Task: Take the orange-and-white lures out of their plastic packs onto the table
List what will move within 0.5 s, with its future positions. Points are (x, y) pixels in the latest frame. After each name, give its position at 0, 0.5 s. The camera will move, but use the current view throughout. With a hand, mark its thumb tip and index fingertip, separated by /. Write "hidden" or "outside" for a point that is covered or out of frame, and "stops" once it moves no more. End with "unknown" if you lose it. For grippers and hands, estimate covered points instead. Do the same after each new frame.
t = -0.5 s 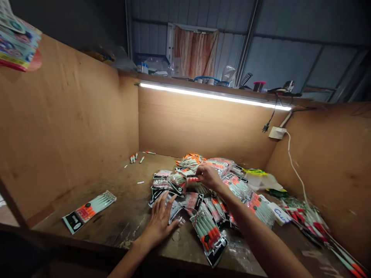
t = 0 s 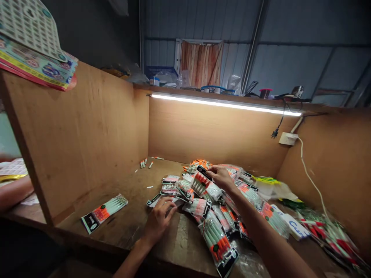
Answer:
clear empty-looking plastic pack with black header: (163, 202) (140, 236)
plastic pack of orange-and-white lures: (201, 181) (208, 186)
left hand: (175, 208)/(177, 206) (126, 238)/(133, 233)

